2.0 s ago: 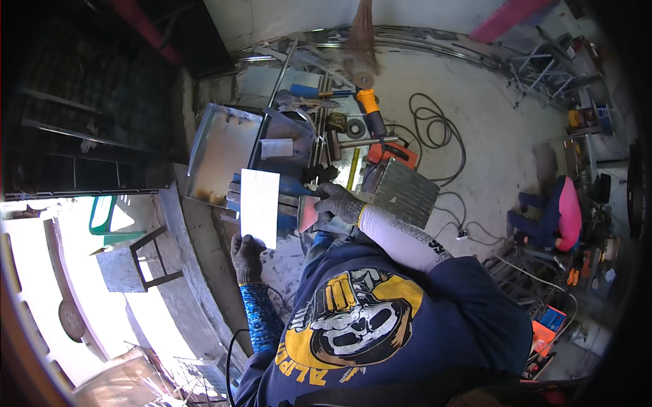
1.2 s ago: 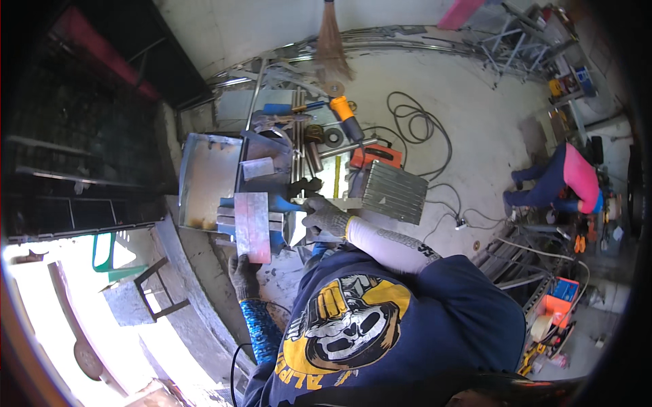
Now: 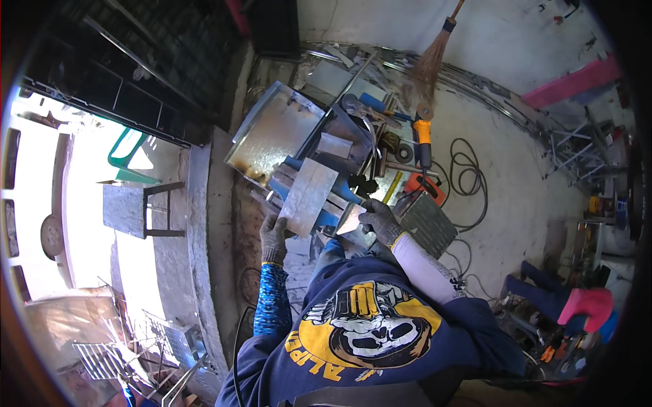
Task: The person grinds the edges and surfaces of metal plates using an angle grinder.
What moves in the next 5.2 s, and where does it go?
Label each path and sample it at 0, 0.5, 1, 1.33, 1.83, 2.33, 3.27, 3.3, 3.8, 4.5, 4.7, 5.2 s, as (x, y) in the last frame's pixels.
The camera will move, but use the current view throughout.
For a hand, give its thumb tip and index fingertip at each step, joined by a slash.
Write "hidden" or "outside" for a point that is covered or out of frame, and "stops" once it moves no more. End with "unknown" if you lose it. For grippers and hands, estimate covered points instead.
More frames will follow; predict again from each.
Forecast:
large flat rectangular metal plate: (308, 196) (300, 198) (303, 202) (294, 206) (300, 202) (310, 206) (306, 208) (306, 209) (308, 206) (309, 203) (308, 205) (299, 184)
left hand: (285, 219)/(286, 216) (277, 221)/(280, 219) (280, 211)/(253, 197) (307, 214)/(282, 195) (302, 201)/(267, 187) (299, 194)/(267, 184) (300, 197)/(267, 191) (300, 197)/(267, 191) (301, 195)/(268, 191) (302, 195)/(270, 189) (297, 201)/(268, 193) (290, 176)/(264, 162)
right hand: (360, 217)/(361, 209) (356, 218)/(355, 209) (343, 222)/(346, 218) (338, 223)/(340, 220) (338, 223)/(337, 218) (338, 221)/(337, 213) (342, 220)/(340, 211) (343, 218)/(341, 210) (338, 222)/(338, 215) (347, 221)/(340, 206) (347, 219)/(341, 203) (358, 210)/(358, 192)

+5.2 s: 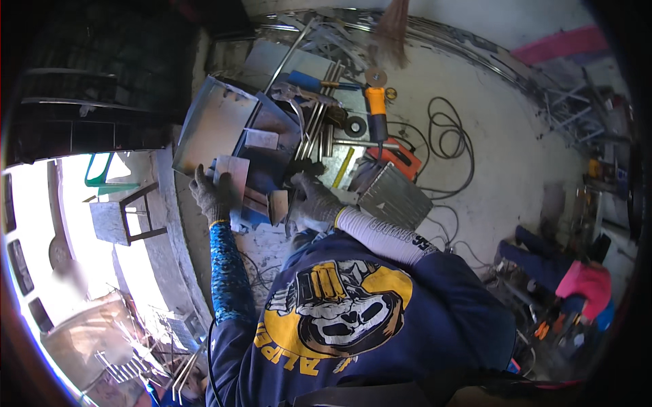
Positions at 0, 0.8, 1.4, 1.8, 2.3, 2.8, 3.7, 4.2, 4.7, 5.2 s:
left hand: (226, 176)/(200, 167) (229, 253)/(229, 250) (273, 203)/(272, 201) (342, 273)/(341, 267) (367, 228)/(364, 225) (335, 212)/(331, 211) (372, 268)/(366, 259) (307, 271)/(299, 270) (276, 192)/(269, 186) (274, 199)/(267, 189)
right hand: (296, 201)/(295, 182) (380, 277)/(385, 272) (362, 315)/(366, 316) (345, 325)/(346, 325) (284, 311)/(280, 309) (324, 322)/(323, 320) (411, 324)/(410, 326) (427, 264)/(430, 261) (413, 250)/(415, 246) (386, 244)/(389, 238)

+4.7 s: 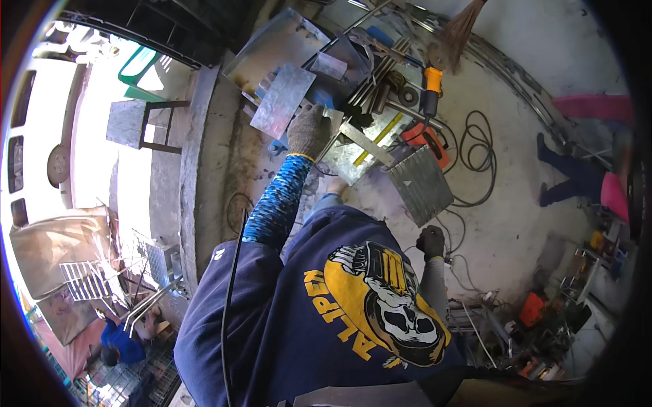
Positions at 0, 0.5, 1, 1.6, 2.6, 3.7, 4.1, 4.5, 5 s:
small bent metal piece: (329, 122) (327, 121) (306, 127) (308, 120) (304, 121) (332, 119) stops
left hand: (328, 120)/(321, 112) (324, 125)/(319, 115) (319, 129)/(324, 130) (322, 132)/(317, 121) (298, 112)/(319, 117) (325, 132)/(327, 126) (320, 127)/(323, 124) (319, 132)/(322, 122) (321, 132)/(320, 118)
right hand: (428, 235)/(431, 231) (407, 218)/(410, 214) (423, 179)/(425, 179) (424, 163)/(425, 161) (351, 136)/(351, 124) (344, 145)/(348, 137) (354, 149)/(354, 140) (355, 149)/(355, 140) (377, 109)/(359, 110)

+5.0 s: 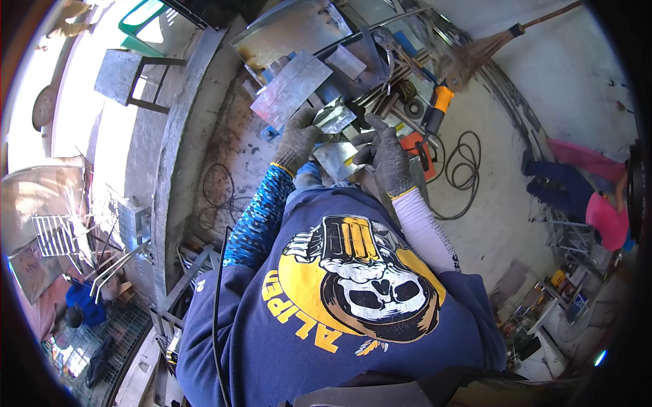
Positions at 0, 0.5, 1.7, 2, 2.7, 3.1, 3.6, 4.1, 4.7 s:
large flat rectangular metal plate: (291, 90) (291, 90) (291, 90) (291, 90) (291, 90) (291, 90) (291, 90) (293, 86) (265, 95)
small bent metal piece: (334, 117) (328, 113) (327, 115) (318, 117) (314, 117) (334, 124) (331, 128) stops
small folded shiny metal plate: (345, 62) (345, 62) (345, 62) (345, 62) (345, 62) (360, 65) (387, 123) (375, 122) (381, 121)
left hand: (324, 131)/(326, 115) (323, 136)/(323, 118) (318, 126)/(320, 118) (313, 126)/(314, 125) (303, 135)/(305, 135) (321, 138)/(320, 149) (313, 133)/(303, 136) (287, 123)/(282, 77) (234, 119)/(252, 108)
right hand: (387, 125)/(368, 117) (401, 124)/(427, 92) (459, 116)/(417, 90) (385, 142)/(386, 138) (377, 79)/(382, 75) (372, 71)/(376, 65) (388, 139)/(388, 129) (380, 138)/(384, 131) (384, 135)/(388, 129)

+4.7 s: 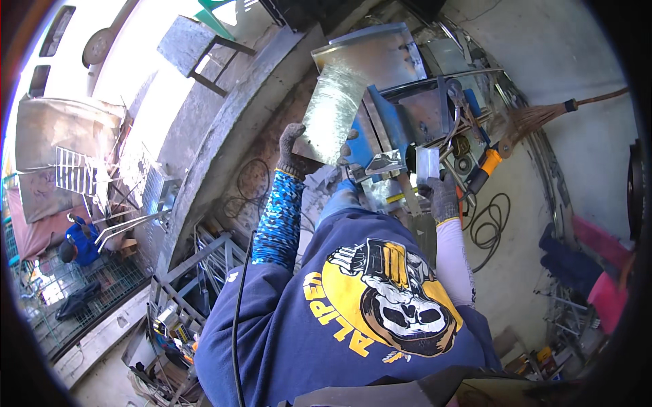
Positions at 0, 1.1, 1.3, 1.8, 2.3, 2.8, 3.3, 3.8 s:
large flat rectangular metal plate: (331, 114) (415, 127) (460, 149) (450, 155) (472, 166) (461, 184) (447, 169) (444, 170)
small bent metal piece: (384, 164) hidden hidden hidden (376, 147) (365, 117) (350, 124) (362, 110)
small folded shiny metal plate: (428, 165) (417, 119) (415, 109) stops
left hand: (296, 127)/(314, 121) (382, 176)/(393, 129) (411, 188)/(426, 140) (413, 178)/(419, 119) (377, 164)/(373, 154) (369, 116)/(372, 116) (350, 121)/(354, 121) (357, 123)/(357, 116)
right hand: (428, 179)/(432, 173) (430, 160)/(428, 132) (455, 180)/(441, 138) (446, 172)/(450, 152) (479, 184)/(485, 175) (465, 201)/(471, 191) (453, 183)/(457, 178) (452, 185)/(456, 179)

